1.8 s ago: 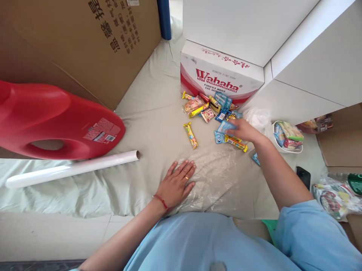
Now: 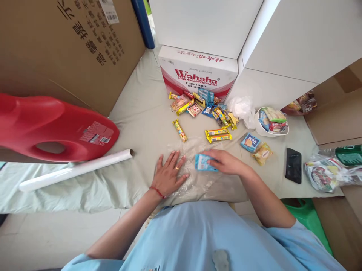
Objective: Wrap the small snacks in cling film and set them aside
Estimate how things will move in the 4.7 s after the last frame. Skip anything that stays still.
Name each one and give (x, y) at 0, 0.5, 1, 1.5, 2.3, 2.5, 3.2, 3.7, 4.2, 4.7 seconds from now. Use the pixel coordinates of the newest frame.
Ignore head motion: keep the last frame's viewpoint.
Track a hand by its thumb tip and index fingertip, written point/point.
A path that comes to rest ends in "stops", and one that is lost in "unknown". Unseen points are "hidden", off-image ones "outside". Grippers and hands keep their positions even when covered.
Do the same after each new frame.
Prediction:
pair of light blue snack packets: (205, 163) (196, 166) (199, 163) (194, 167) (199, 166) stops
light blue snack packet: hidden hidden hidden hidden hidden hidden (223, 107) (206, 155) (197, 163) (199, 164)
sheet of cling film: (204, 172) (204, 172) (204, 172) (204, 172) (204, 172) (204, 172) (204, 172) (204, 172) (204, 172) (197, 168)
left hand: (187, 173)/(185, 156) (188, 174)/(183, 154) (187, 171)/(184, 153) (186, 171)/(184, 154) (181, 173)/(182, 157) (182, 172)/(183, 157) (182, 172)/(182, 157) (181, 171)/(182, 156) (167, 178)/(179, 165) (168, 183)/(173, 184)
right hand: (209, 161)/(201, 156) (198, 167)/(193, 160) (203, 167)/(199, 154) (194, 174)/(187, 164) (212, 132)/(210, 129) (226, 104)/(224, 106) (224, 103)/(223, 101) (202, 146)/(198, 146) (197, 158)/(194, 155) (224, 183)/(221, 185)

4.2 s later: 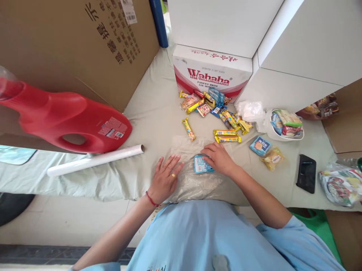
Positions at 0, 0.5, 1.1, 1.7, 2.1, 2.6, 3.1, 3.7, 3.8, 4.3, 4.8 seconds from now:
pair of light blue snack packets: (203, 167) (203, 167) (203, 167) (207, 164) (203, 162) (200, 166) (203, 161) (202, 162) (199, 162) (190, 163) (200, 161)
light blue snack packet: (203, 163) (205, 165) (205, 165) (207, 163) (203, 161) (201, 165) (204, 159) (202, 160) (200, 161) (189, 163) (200, 160)
sheet of cling film: (201, 170) (204, 168) (202, 159) (203, 156) (204, 162) (203, 165) (211, 162) (207, 163) (201, 161) (189, 163) (200, 160)
left hand: (174, 176)/(186, 164) (174, 181)/(179, 182) (158, 157)/(159, 150) (201, 170)/(207, 164) (194, 177)/(204, 172) (184, 164)/(177, 162) (209, 169)/(212, 166) (207, 175)/(212, 169) (207, 176)/(211, 172) (189, 186)/(200, 182) (170, 171)/(175, 170)
right hand: (204, 158)/(202, 155) (230, 185)/(226, 187) (228, 155)/(227, 153) (203, 146)/(203, 146) (210, 171)/(198, 169) (205, 177)/(197, 172) (211, 184)/(205, 178) (217, 161)/(216, 163) (208, 158)/(207, 160) (191, 158)/(190, 159) (183, 176)/(183, 167)

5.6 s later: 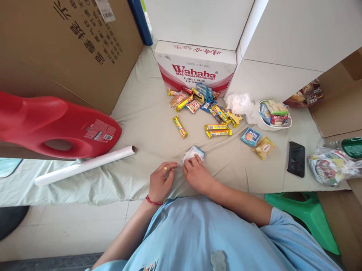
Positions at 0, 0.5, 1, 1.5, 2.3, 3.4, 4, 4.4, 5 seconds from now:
pair of light blue snack packets: (194, 156) (195, 157) (196, 155) (192, 158) (240, 147) (246, 145) stops
light blue snack packet: (194, 155) (195, 157) (196, 155) (192, 158) (240, 147) (246, 145) stops
sheet of cling film: (193, 155) (195, 157) (196, 155) (192, 158) (240, 147) (246, 145) stops
sheet of cling film: (252, 117) (252, 117) (252, 117) (252, 117) (252, 117) (253, 115) (217, 160) (207, 159) (201, 160)
left hand: (172, 169)/(178, 168) (187, 164)/(194, 152) (188, 166)/(194, 164) (184, 169)/(193, 161) (204, 156)/(206, 154) (169, 178)/(175, 173) (215, 164)/(212, 159) (195, 157)/(192, 159) (193, 160)/(190, 160)
right hand: (185, 172)/(183, 167) (197, 158)/(193, 159) (197, 174)/(191, 176) (197, 167)/(189, 165) (242, 145)/(241, 139) (261, 116)/(261, 114) (220, 158)/(223, 163) (224, 155)/(226, 157) (215, 161)/(213, 162)

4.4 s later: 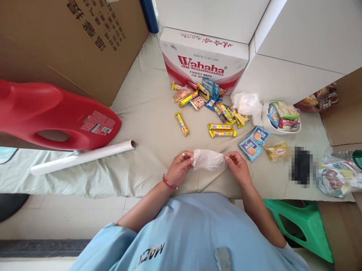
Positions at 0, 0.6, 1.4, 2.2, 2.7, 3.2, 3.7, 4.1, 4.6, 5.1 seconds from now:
sheet of cling film: (208, 160) (202, 161) (224, 165) (201, 155) (196, 156) (191, 156) (190, 160) (198, 161) (206, 160) (201, 163)
left hand: (196, 158)/(193, 159) (194, 160)/(190, 161) (204, 159)/(204, 159) (171, 149)/(168, 154) (165, 149)/(161, 155) (168, 146)/(163, 153) unknown
right hand: (227, 157)/(228, 159) (217, 163)/(215, 164) (231, 162)/(232, 166) (247, 158)/(247, 160) (233, 161)/(232, 160) (223, 159)/(212, 156) (215, 169)/(213, 170) (210, 170)/(208, 171) (234, 184)/(233, 184) (227, 149)/(225, 149)

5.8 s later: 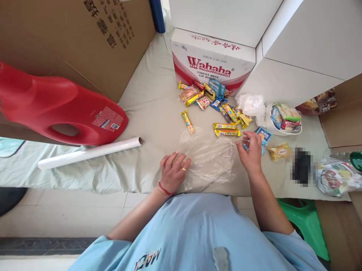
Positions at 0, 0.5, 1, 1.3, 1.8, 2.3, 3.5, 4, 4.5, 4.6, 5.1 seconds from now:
sheet of cling film: (208, 157) (207, 159) (207, 161) (209, 161) (215, 162) (205, 161) stops
dark blue cookie packet: (217, 105) (217, 105) (217, 105) (217, 105) (217, 105) (217, 105) (216, 104) (222, 97) (209, 160) (210, 160) (210, 163)
left hand: (182, 164)/(189, 161) (183, 167)/(192, 155) (182, 168)/(188, 157) (196, 159)/(201, 156) (201, 164)/(204, 150) (197, 163)/(200, 150) (192, 161)/(192, 145) stops
right hand: (237, 142)/(242, 134) (228, 141)/(229, 131) (238, 166)/(239, 158) (235, 175)/(234, 168) (243, 175)/(244, 172) (230, 172)/(226, 162) (219, 105)/(221, 104) (226, 101)/(225, 98) (216, 159)/(214, 156) (220, 159)/(218, 155) (214, 164)/(209, 158)

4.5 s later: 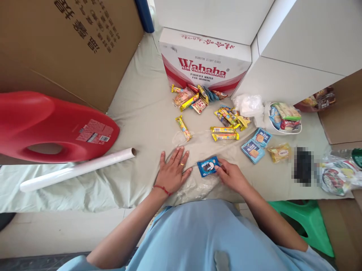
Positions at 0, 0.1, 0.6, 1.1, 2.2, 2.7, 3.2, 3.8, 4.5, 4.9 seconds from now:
dark blue cookie packet: (209, 166) (210, 167) (210, 170) (202, 172) (205, 170) (205, 170) (205, 170) (205, 170) (198, 164) (199, 164)
orange-brown snack packet: (220, 94) (220, 94) (220, 94) (220, 94) (220, 92) (219, 113) (204, 172) (206, 169) (202, 162) (203, 163)
right hand: (216, 166)/(214, 162) (220, 166)/(218, 160) (215, 171)/(208, 164) (205, 178)/(200, 170) (222, 97)/(222, 94) (224, 120)/(224, 115) (213, 179)/(206, 169) (212, 170)/(205, 161) (207, 164)/(202, 157) (207, 168)/(202, 157)

